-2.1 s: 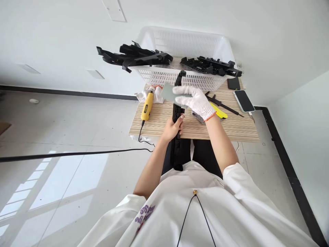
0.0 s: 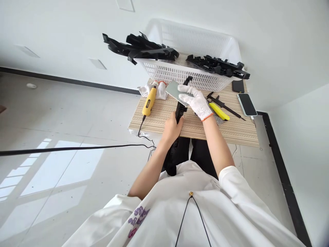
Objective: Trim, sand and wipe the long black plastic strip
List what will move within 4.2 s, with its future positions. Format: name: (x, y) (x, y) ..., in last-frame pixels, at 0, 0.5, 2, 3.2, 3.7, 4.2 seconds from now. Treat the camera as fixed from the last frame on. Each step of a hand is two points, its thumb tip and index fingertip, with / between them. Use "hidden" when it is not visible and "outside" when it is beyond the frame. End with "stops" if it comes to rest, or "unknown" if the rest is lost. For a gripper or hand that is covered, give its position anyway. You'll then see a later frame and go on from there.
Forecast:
long black plastic strip: (178, 121) (177, 120) (177, 121) (188, 120) (182, 123) (180, 123)
grey-green sanding pad: (176, 92) (179, 89) (177, 94) (185, 120) (178, 114) (176, 117)
left hand: (184, 119)/(180, 116) (183, 118)/(178, 119) (181, 119)/(178, 118) (181, 148)/(178, 144) (180, 143)/(178, 144) (179, 144)/(177, 143)
right hand: (177, 101)/(174, 94) (181, 99)/(178, 91) (181, 98)/(178, 91) (185, 129)/(183, 122) (178, 121)/(176, 114) (180, 122)/(177, 115)

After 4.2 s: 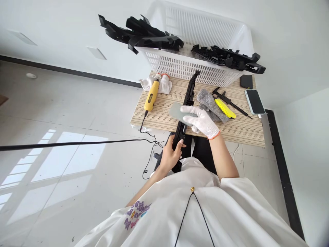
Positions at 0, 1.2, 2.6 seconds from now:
grey-green sanding pad: (180, 113) (184, 107) (180, 109)

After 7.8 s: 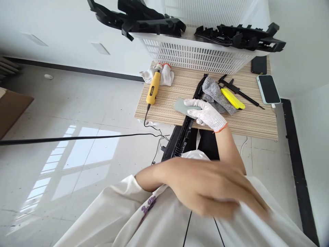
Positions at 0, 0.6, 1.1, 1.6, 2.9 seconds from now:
long black plastic strip: (187, 125) (185, 123) (185, 124) (183, 128) outside
grey-green sanding pad: (185, 107) (188, 105) (187, 104) (179, 113) (216, 99)
left hand: (225, 182)/(240, 185) (186, 135)/(187, 136) (187, 136)/(184, 140) (184, 138)/(181, 141) (181, 85)/(169, 65)
right hand: (188, 112)/(184, 104) (188, 111)/(185, 104) (185, 111)/(182, 105) (186, 114)/(183, 107) (244, 94)/(255, 72)

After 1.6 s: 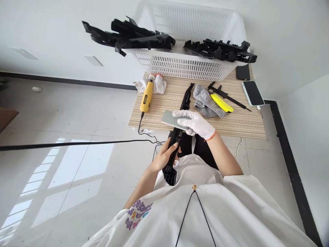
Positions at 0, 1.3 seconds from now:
long black plastic strip: (178, 133) outside
grey-green sanding pad: (173, 119) (204, 105)
left hand: (179, 143)/(176, 147) (173, 93)/(161, 76)
right hand: (180, 120)/(177, 114) (226, 100)/(234, 81)

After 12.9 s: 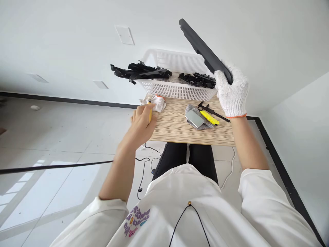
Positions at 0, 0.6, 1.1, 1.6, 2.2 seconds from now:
long black plastic strip: hidden hidden (201, 70) (183, 90) (177, 95)
grey-green sanding pad: (195, 118) (195, 118) (195, 118) (192, 115) (219, 100)

